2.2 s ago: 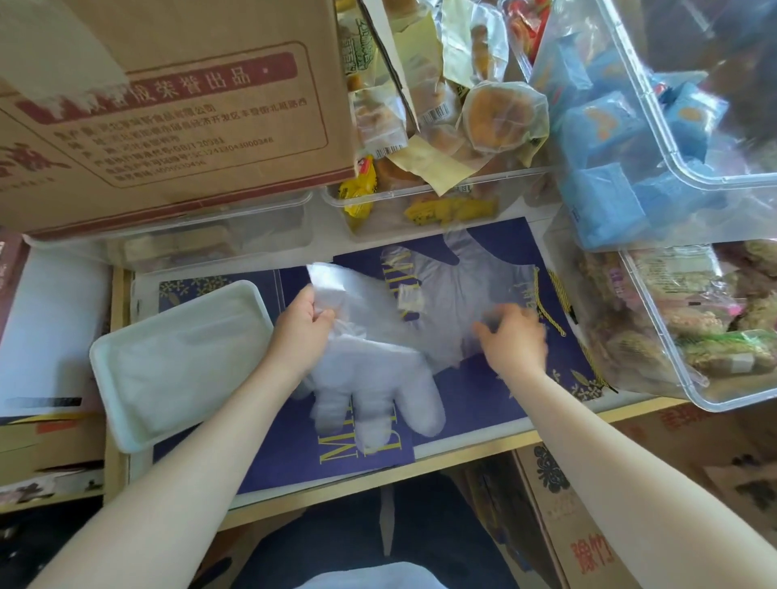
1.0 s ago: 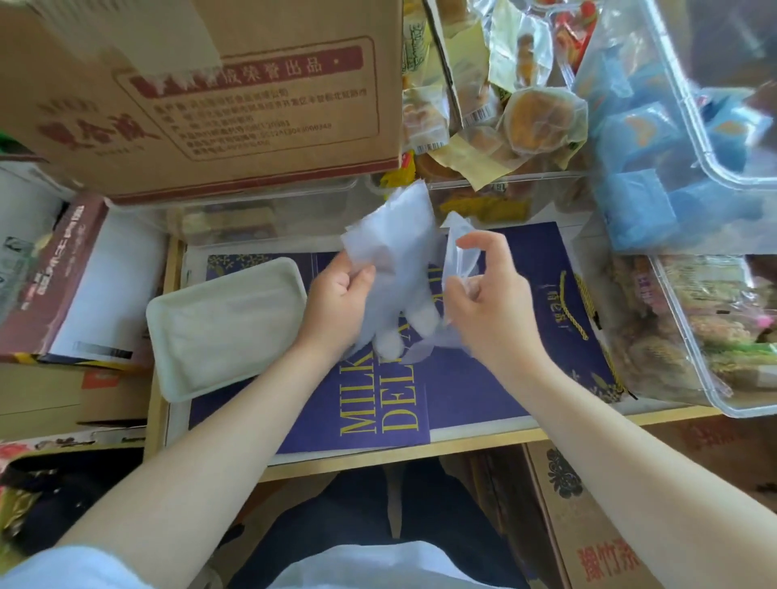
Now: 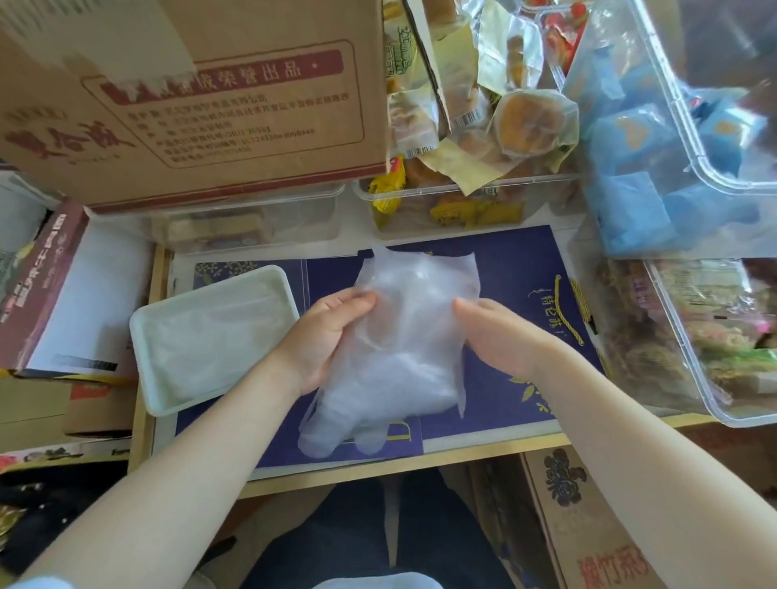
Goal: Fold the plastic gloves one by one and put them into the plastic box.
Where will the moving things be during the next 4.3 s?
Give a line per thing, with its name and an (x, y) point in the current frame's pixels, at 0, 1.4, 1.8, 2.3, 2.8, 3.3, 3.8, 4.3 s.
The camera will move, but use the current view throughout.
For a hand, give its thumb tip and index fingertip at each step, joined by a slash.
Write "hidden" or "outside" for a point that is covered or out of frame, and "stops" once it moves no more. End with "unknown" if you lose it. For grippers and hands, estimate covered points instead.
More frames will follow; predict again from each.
clear plastic glove: (395, 352) (410, 340) (416, 346) (444, 296) (434, 314) (435, 322) (446, 320) (470, 355)
clear plastic glove: (407, 340) (425, 329) (430, 335) (453, 291) (487, 254) (440, 306) (446, 320) (470, 355)
left hand: (375, 299)/(398, 300) (389, 301)/(403, 292) (388, 328)/(395, 321) (401, 278)/(401, 268) (428, 278)/(448, 284) (397, 264)/(413, 278) (394, 315)/(401, 305) (387, 328)/(418, 326)
right hand: (434, 299)/(424, 317) (454, 318)/(444, 302) (461, 303)/(454, 306) (487, 292)/(484, 280) (444, 315)/(426, 283) (459, 308)/(469, 312) (475, 321)/(466, 314) (505, 337)/(494, 341)

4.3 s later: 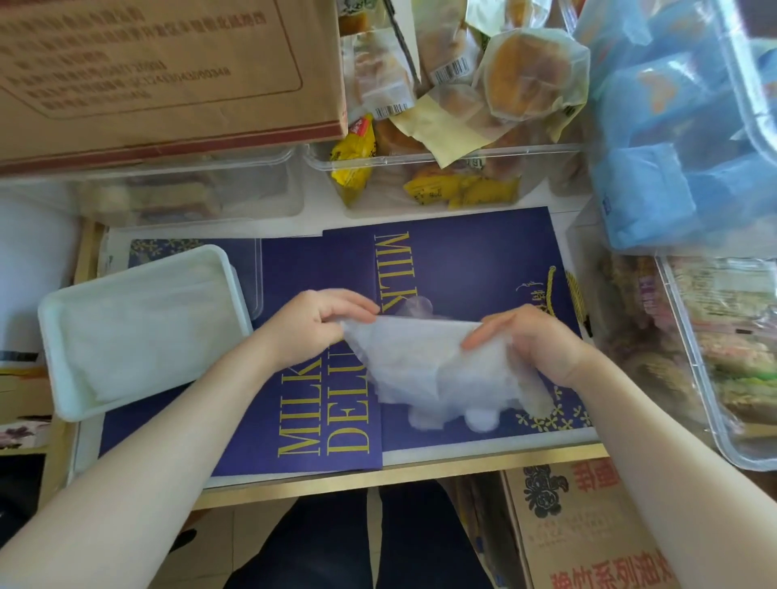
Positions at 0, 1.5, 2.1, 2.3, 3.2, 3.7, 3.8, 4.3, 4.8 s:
clear plastic glove: (439, 362) (376, 390) (181, 343) (150, 333) (174, 320) hidden hidden hidden hidden
clear plastic glove: (439, 362) (376, 390) (181, 343) (150, 333) (174, 320) hidden hidden hidden hidden
white plastic box: (144, 330) (144, 330) (144, 330) (144, 330) (144, 330) (140, 342) (145, 342) (141, 342) (113, 359)
clear plastic lid: (200, 291) (200, 291) (200, 291) (200, 291) (200, 291) (200, 291) (200, 291) (212, 279) (192, 291)
left hand: (345, 325)/(381, 324) (365, 315)/(370, 283) (97, 297)/(120, 304) (60, 295)/(66, 291) (144, 368)/(145, 320) (173, 376)/(160, 305) (171, 376)/(158, 304) (179, 362)/(156, 292) (179, 423)/(174, 348)
right hand: (481, 341)/(467, 346) (360, 321)/(391, 342) (231, 303)/(236, 302) (194, 294)/(210, 280) (184, 334)/(193, 323) (247, 270)/(239, 262) (255, 307)/(246, 270) (301, 328)/(283, 315) (275, 329)/(261, 328)

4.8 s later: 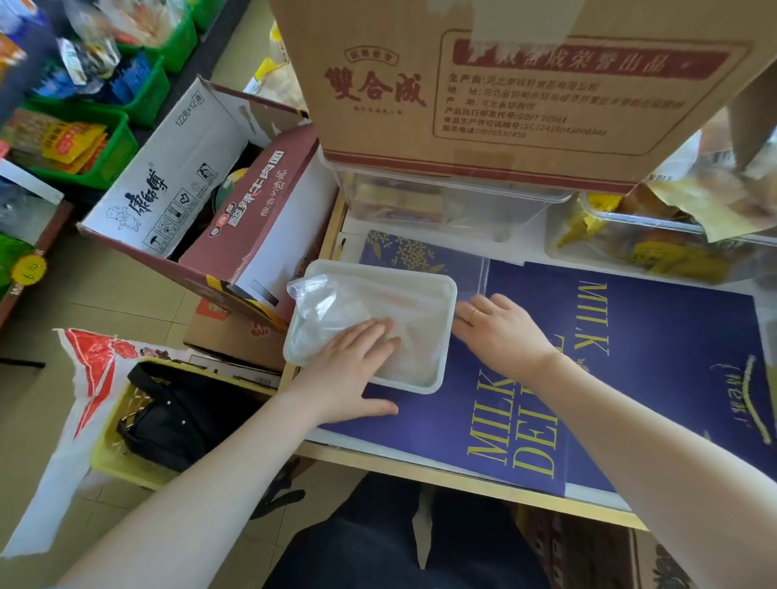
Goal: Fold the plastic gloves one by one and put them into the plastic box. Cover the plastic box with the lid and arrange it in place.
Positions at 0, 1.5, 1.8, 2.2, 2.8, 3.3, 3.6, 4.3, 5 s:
white plastic box: (371, 325) (387, 347) (394, 347) (436, 352) (463, 356) (470, 359) (478, 360) stops
clear plastic lid: (415, 285) (433, 254) (419, 298) (518, 253) (598, 352) (600, 348) (600, 348) (583, 346) (558, 345)
left hand: (401, 395)/(397, 329) (402, 352)/(386, 305) (360, 343)/(355, 318) (366, 351)/(364, 319) (391, 342)/(390, 308) (420, 365)/(403, 338) (425, 364)/(430, 330) (424, 411)/(429, 374) (418, 372)/(433, 365)
right hand: (481, 337)/(469, 334) (513, 288)/(478, 270) (478, 339)/(458, 307) (553, 318)/(538, 305) (578, 352)/(571, 334) (533, 361)/(522, 351) (534, 352)/(525, 345) (570, 369)/(650, 351) (580, 286)/(588, 292)

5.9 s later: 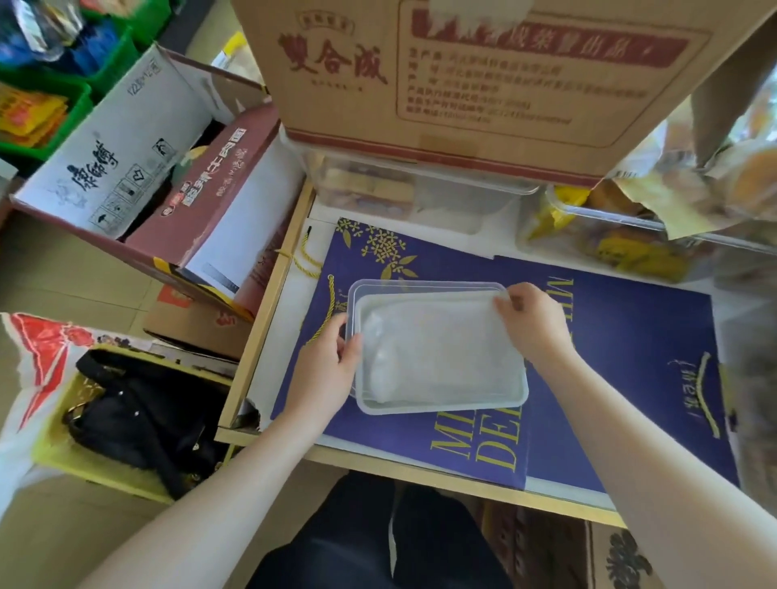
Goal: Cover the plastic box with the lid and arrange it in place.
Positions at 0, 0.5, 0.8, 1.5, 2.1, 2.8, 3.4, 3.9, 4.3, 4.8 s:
white plastic box: (437, 352) (441, 353) (443, 355) (442, 368) (452, 392) (451, 349) (453, 304) (454, 297) (431, 285) (385, 260)
clear plastic lid: (437, 345) (441, 351) (444, 353) (443, 366) (453, 390) (454, 348) (456, 303) (456, 296) (433, 284) (385, 258)
left hand: (357, 326)/(346, 301) (364, 350)/(364, 342) (372, 311)/(375, 287) (409, 276)/(391, 302) (431, 298)/(401, 334) (397, 252)/(385, 278) (377, 249)/(367, 279) (403, 282)/(383, 301) (412, 311)/(362, 272) (314, 273)/(305, 270)
right hand: (499, 293)/(499, 297) (511, 298)/(504, 298) (502, 289)/(497, 295) (433, 273)/(448, 291) (441, 285)/(465, 321) (538, 258)/(532, 313) (553, 267)/(521, 320) (491, 321)/(519, 301) (468, 321)/(483, 310) (444, 285)/(446, 272)

